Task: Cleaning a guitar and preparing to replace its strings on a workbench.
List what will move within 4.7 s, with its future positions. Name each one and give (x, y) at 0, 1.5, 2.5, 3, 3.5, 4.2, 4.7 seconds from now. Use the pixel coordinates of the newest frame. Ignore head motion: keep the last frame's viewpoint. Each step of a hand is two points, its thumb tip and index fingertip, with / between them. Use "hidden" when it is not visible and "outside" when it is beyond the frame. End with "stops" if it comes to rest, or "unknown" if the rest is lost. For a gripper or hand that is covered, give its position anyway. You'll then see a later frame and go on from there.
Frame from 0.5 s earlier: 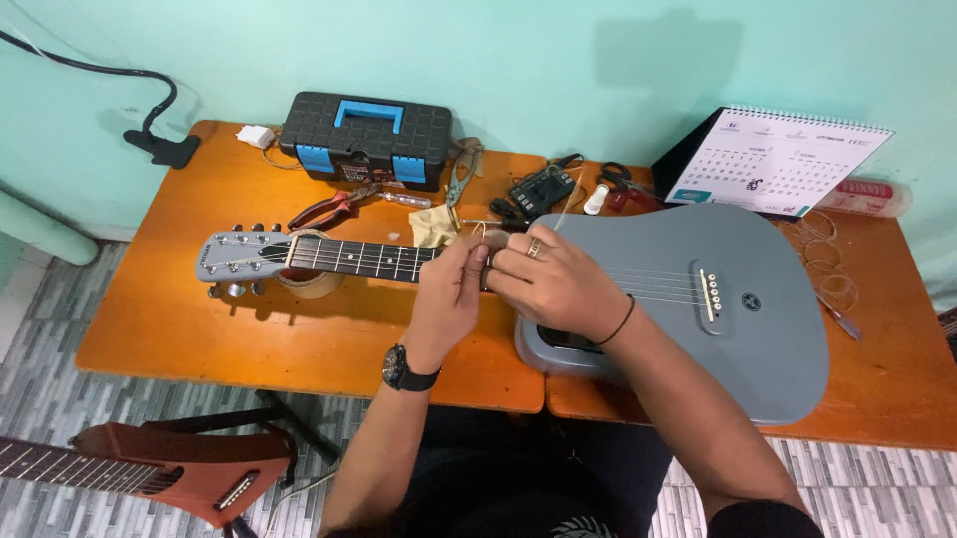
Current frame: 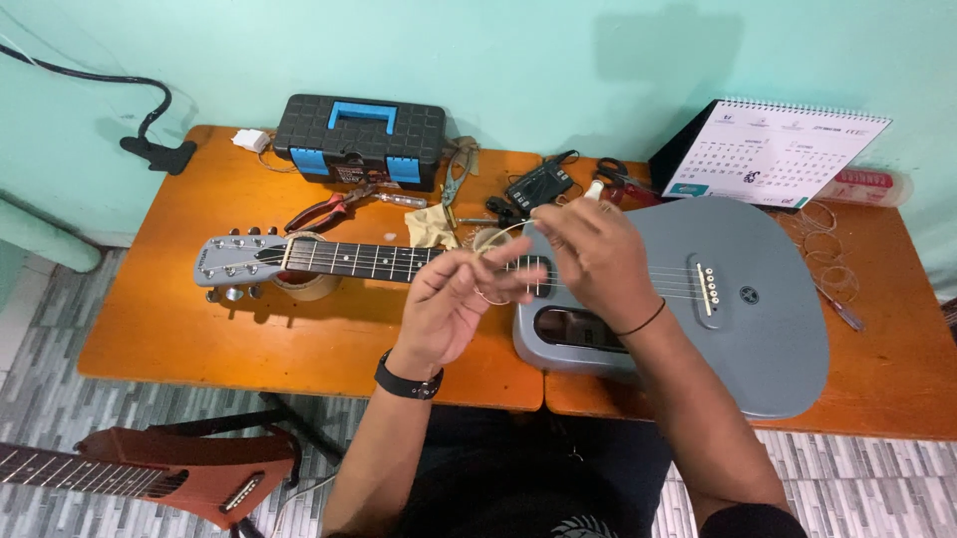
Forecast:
coiled bronze guitar string: (501, 265) (527, 285) (548, 320) (554, 316) (541, 291) (552, 321) (551, 296)
left hand: (471, 268)/(492, 278) (541, 310)/(540, 302) (521, 323)/(540, 340) (527, 308)/(545, 323) (517, 292)/(540, 293) (532, 306)/(548, 322) (529, 295)/(550, 304)
right hand: (541, 226)/(530, 224) (555, 326)/(561, 336) (553, 288)/(544, 282) (547, 293)/(549, 273) (554, 310)/(548, 294) (576, 297)/(571, 296) (575, 303)/(584, 282)

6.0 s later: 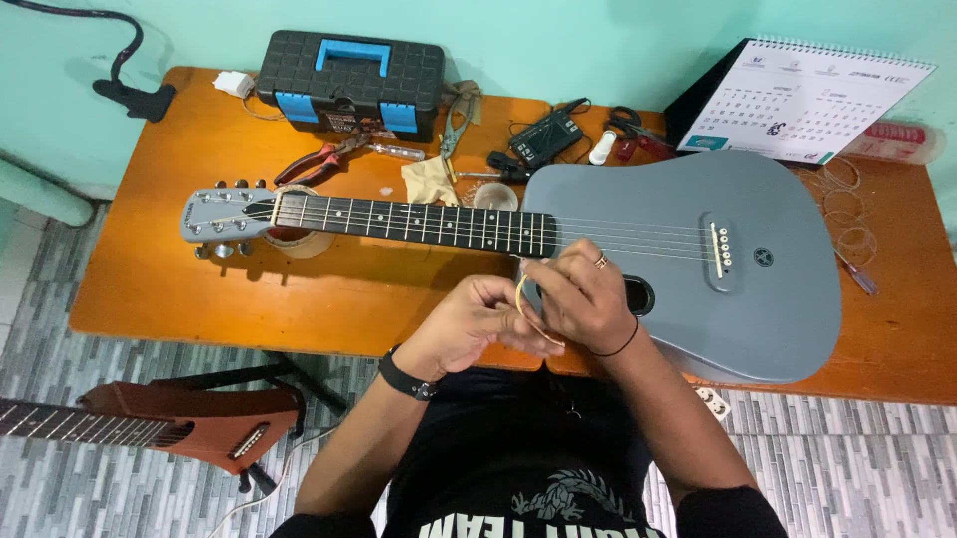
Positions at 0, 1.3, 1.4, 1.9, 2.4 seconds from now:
coiled bronze guitar string: (529, 311) (491, 280) (495, 281) (492, 275) (518, 264)
left hand: (534, 322)/(535, 320) (469, 272)/(475, 270) (471, 271)/(476, 270) (465, 264)/(471, 263) (492, 263)/(502, 263)
right hand: (545, 262)/(524, 266) (516, 264)/(509, 249) (518, 268)/(509, 250) (513, 292)/(509, 232) (508, 274)/(504, 239)

